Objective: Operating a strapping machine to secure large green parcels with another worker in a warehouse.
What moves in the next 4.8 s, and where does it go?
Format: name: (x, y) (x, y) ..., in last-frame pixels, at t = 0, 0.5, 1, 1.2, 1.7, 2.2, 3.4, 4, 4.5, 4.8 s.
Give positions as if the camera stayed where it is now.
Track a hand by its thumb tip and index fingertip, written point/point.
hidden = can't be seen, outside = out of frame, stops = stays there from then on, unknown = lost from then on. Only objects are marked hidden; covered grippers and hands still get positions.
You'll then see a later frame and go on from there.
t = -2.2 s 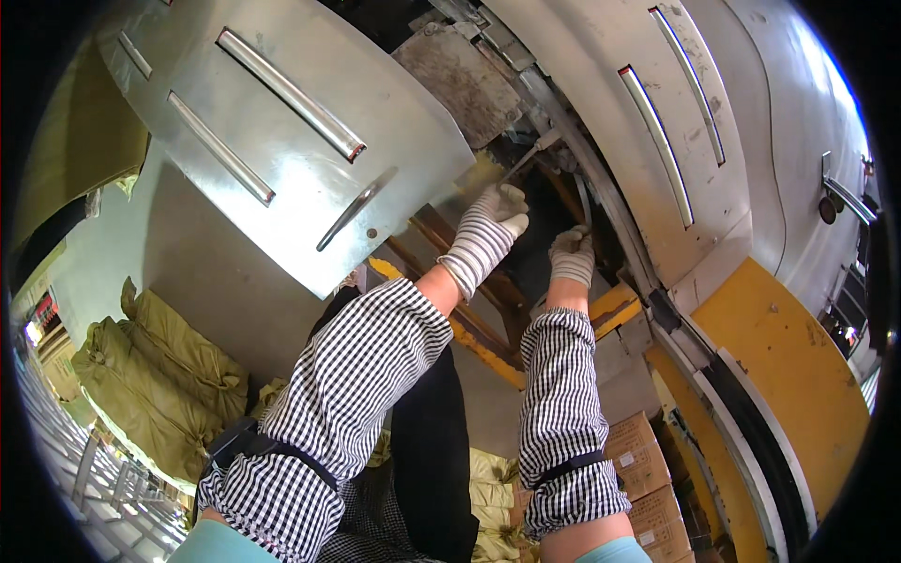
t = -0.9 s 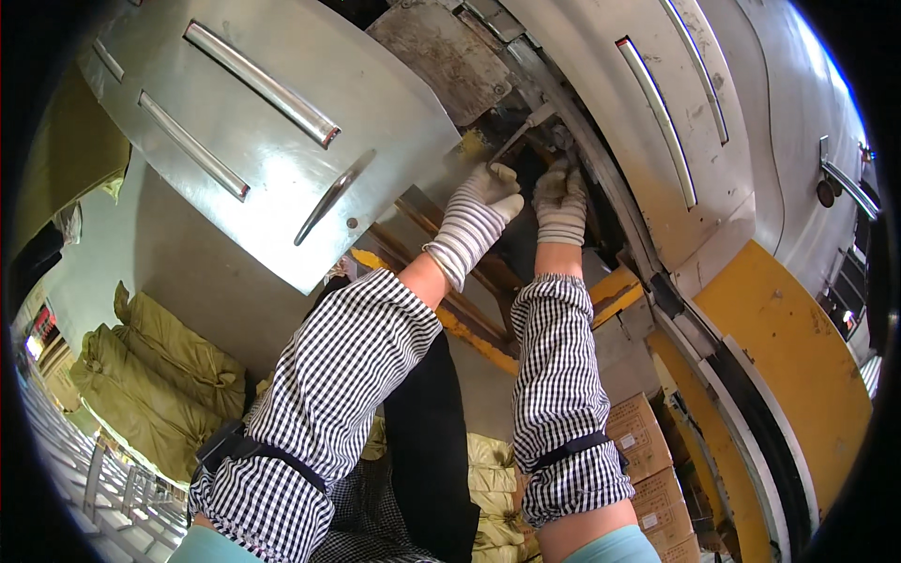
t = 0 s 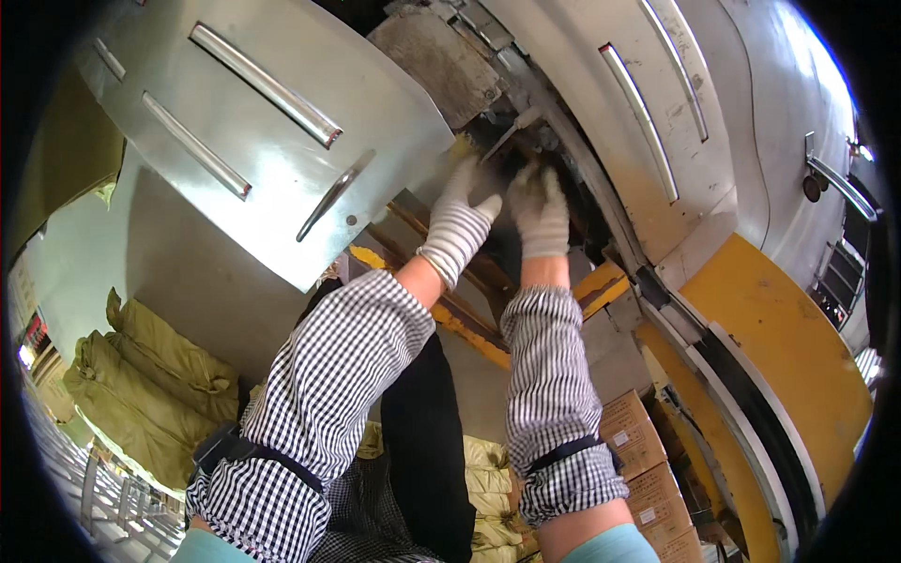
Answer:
steel cover panel with rollers: (268, 131) (268, 131) (268, 131) (268, 131) (268, 131) (268, 131) (268, 131) (202, 70) (160, 56) (257, 125)
white plastic strapping band: (582, 292) (583, 372) (583, 372) (583, 372) hidden hidden hidden hidden hidden hidden
left hand: (498, 202)/(482, 169) (364, 347)/(362, 314) (229, 357)/(227, 336) (268, 389)/(265, 363) (266, 396)/(265, 379) (274, 389)/(273, 369) (173, 278)/(188, 268) (139, 124)/(161, 114) (105, 117)/(130, 106) (168, 234)/(202, 213)
right hand: (551, 169)/(544, 162) (724, 503)/(752, 495) unknown

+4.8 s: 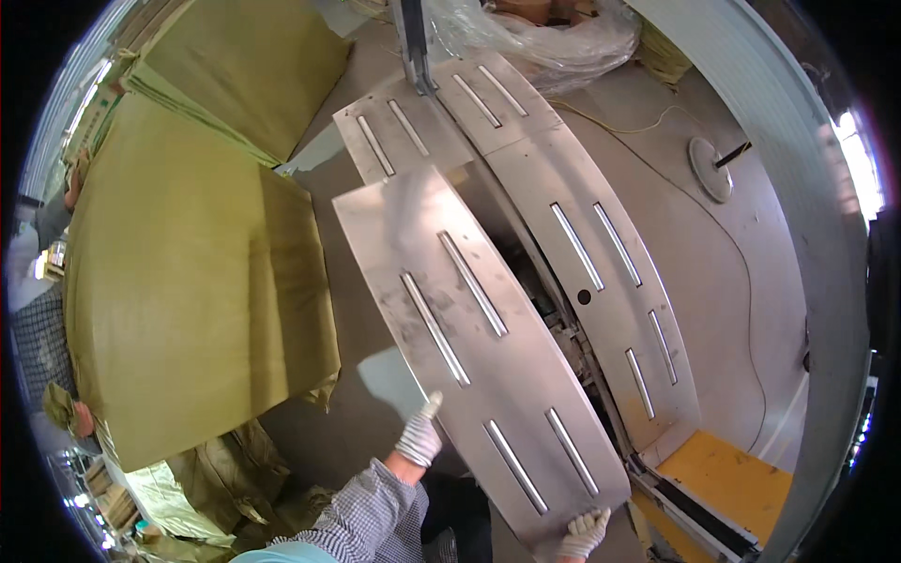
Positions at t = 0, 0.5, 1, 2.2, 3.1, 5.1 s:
steel cover panel with rollers: (479, 359) (512, 375) (517, 360) (493, 357) (566, 497) (566, 497)
large green wrapped parcel: (197, 281) (197, 281) (197, 281) (197, 281) (197, 281) (399, 403)
left hand: (431, 393)/(443, 389) (467, 404)/(479, 406) (483, 381)/(486, 386) (457, 438)/(457, 411) (391, 523)/(384, 511) (245, 544)/(257, 537)
right hand: (605, 507)/(591, 507) (622, 528)/(609, 525) (627, 491)/(615, 495) (578, 485)/(580, 486) (545, 525)/(554, 513) (642, 468)/(646, 459)

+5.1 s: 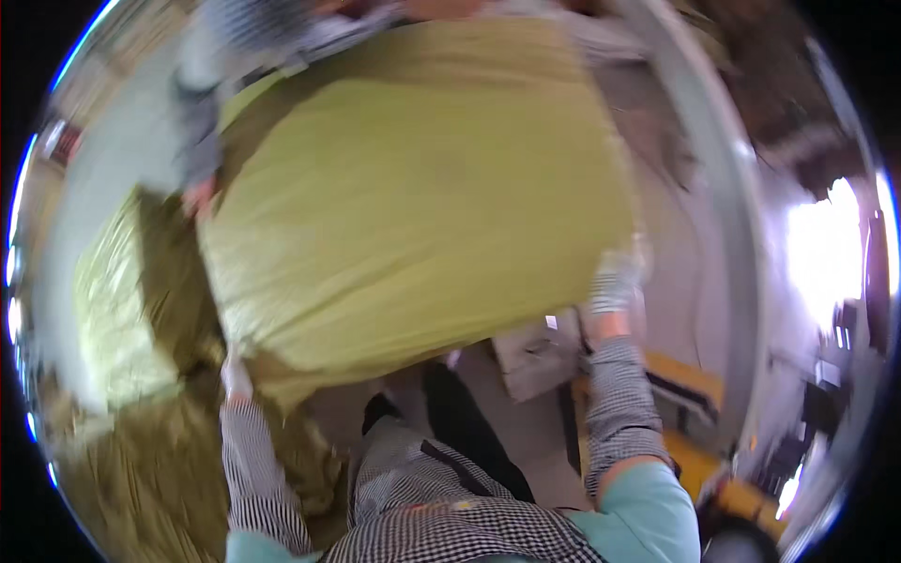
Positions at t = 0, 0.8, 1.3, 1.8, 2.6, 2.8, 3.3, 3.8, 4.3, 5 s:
large green wrapped parcel: (415, 204) (497, 224) (497, 224) (497, 224) (497, 224) (497, 224) (497, 224) (582, 226) (580, 244) (580, 244)
left hand: (214, 357)/(229, 351) (324, 376)/(326, 372) (281, 390)/(284, 387) (285, 392)/(288, 388) (344, 361)/(347, 354) (359, 360)/(359, 347) (401, 353)/(402, 343) (450, 304)/(458, 298) (428, 348)/(431, 338) (308, 394)/(312, 388)
right hand: (607, 239)/(609, 235) (686, 465)/(702, 474) (680, 462)/(704, 466) (674, 464)/(704, 465) (676, 458)/(702, 471) (677, 453)/(704, 467) (678, 454)/(705, 469) (683, 464)/(708, 472) (682, 458)/(706, 471) (689, 460)/(705, 469)

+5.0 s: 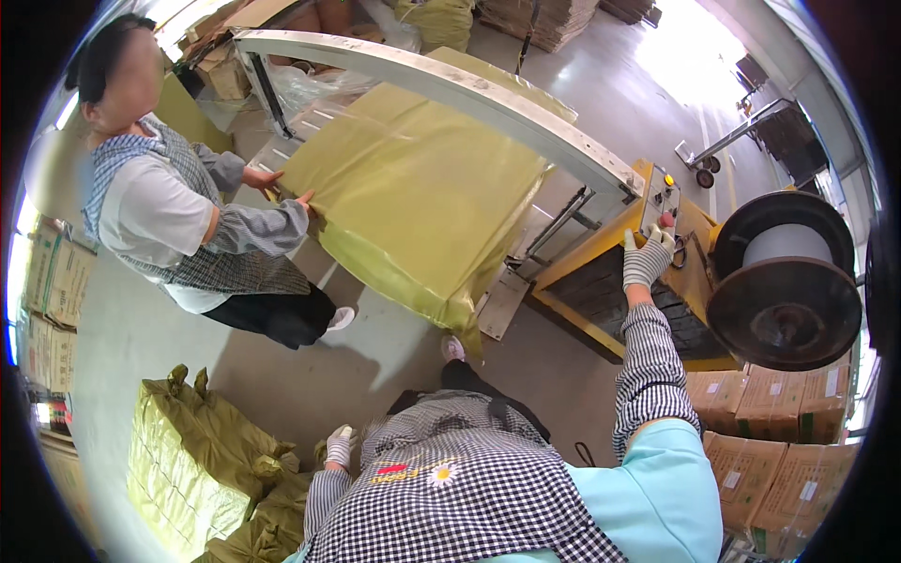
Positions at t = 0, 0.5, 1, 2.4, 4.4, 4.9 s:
large green wrapped parcel: (420, 190) (420, 190) (420, 190) (428, 194) (272, 209) (171, 364)
left hand: (345, 428)/(347, 424) (343, 456)/(347, 454) (344, 441)/(345, 437) (387, 479)/(388, 475) (398, 339)/(405, 342) (306, 418)/(314, 411)
right hand: (630, 232)/(653, 225) (600, 260)/(627, 248) (522, 277)/(522, 289) (470, 261)/(460, 263) (395, 143)/(393, 144) (299, 237)/(300, 239)

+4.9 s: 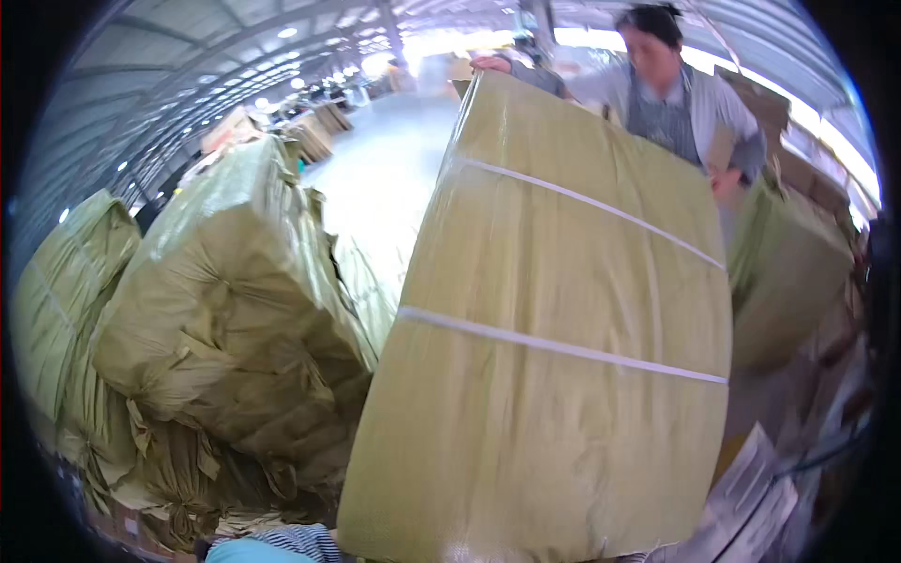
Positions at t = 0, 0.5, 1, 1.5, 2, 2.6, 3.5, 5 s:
large green wrapped parcel: (556, 317) (427, 203) (412, 246) stops
large green wrapped parcel: (786, 274) (786, 274) (786, 274) (786, 274) (786, 274) (786, 274) (786, 274) outside
left hand: (418, 522)/(428, 524) (437, 330)/(453, 338) (426, 328)/(433, 332) (530, 352)/(538, 361) (517, 370)/(527, 380) (428, 385)/(446, 390) (464, 337)/(486, 340) outside
right hand: (662, 521)/(660, 515) (533, 301)/(533, 290) (542, 551)/(546, 546) outside outside (709, 488)/(723, 485) (633, 538)/(658, 537) outside

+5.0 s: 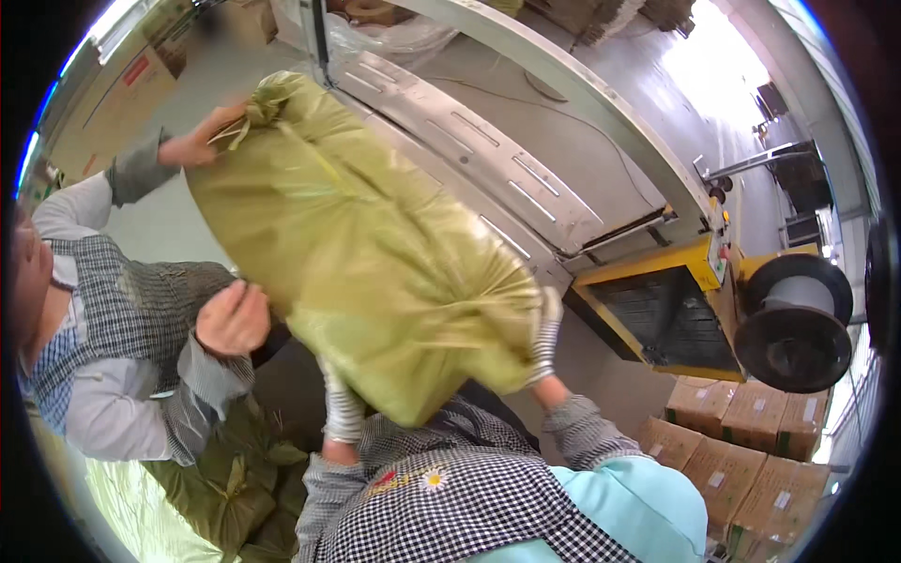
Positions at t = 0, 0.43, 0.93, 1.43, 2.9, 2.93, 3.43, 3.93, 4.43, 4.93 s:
large green wrapped parcel: (373, 253) (418, 224) (408, 228) (456, 209) (482, 211) (482, 211) (482, 211) (462, 204) (452, 209) (493, 166)
left hand: (324, 352)/(348, 330) (367, 324)/(366, 317) (327, 446)/(334, 447) (408, 376)/(412, 378) (382, 401)/(384, 389) (382, 397)/(385, 383) (410, 340)/(419, 338) (399, 333)/(412, 336) (398, 357)/(399, 359) (461, 276)/(461, 279)
right hand: (524, 316)/(539, 292) (503, 268)/(503, 244) (533, 184)/(534, 164) (622, 256)/(631, 233) (693, 282)/(728, 268) (694, 284)/(731, 269) (581, 304)/(600, 288) (500, 325)/(504, 327) (497, 338)/(500, 344) (534, 268)/(532, 258)

